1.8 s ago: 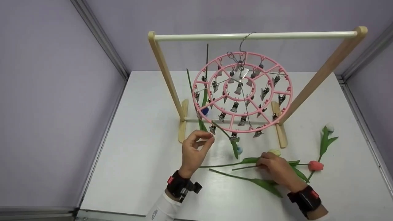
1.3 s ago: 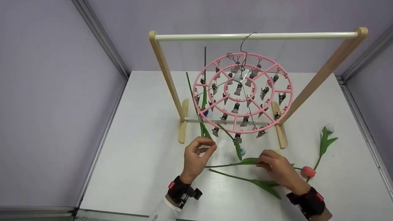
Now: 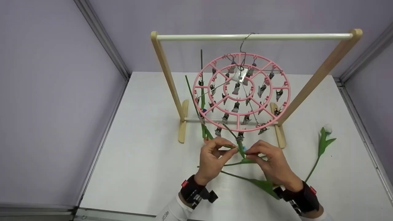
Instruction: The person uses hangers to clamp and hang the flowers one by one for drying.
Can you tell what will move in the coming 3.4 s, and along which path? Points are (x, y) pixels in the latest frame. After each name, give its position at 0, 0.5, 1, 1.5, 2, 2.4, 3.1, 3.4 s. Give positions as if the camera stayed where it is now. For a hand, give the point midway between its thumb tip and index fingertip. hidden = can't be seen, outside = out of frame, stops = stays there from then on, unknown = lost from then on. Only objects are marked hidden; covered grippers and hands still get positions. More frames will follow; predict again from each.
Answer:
left hand: (234, 147) (230, 142) (230, 140) (237, 143) stops
right hand: (246, 155) (249, 157) (248, 158) (249, 155) (260, 148) (284, 123) (275, 111) (271, 112)

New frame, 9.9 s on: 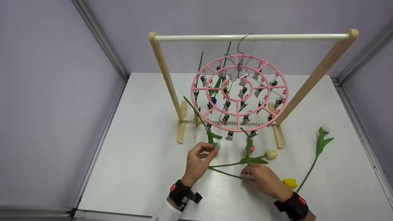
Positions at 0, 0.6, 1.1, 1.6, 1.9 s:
yellow tulip: (251, 180) (243, 182) (239, 181) (232, 171) (225, 164)
left hand: (216, 148) (210, 145) stops
right hand: (243, 177) (236, 180) (233, 178) (228, 169) (224, 164)

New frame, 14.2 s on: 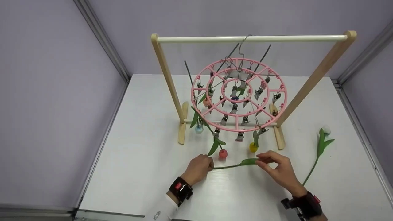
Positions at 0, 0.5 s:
right hand: (256, 159) (245, 162)

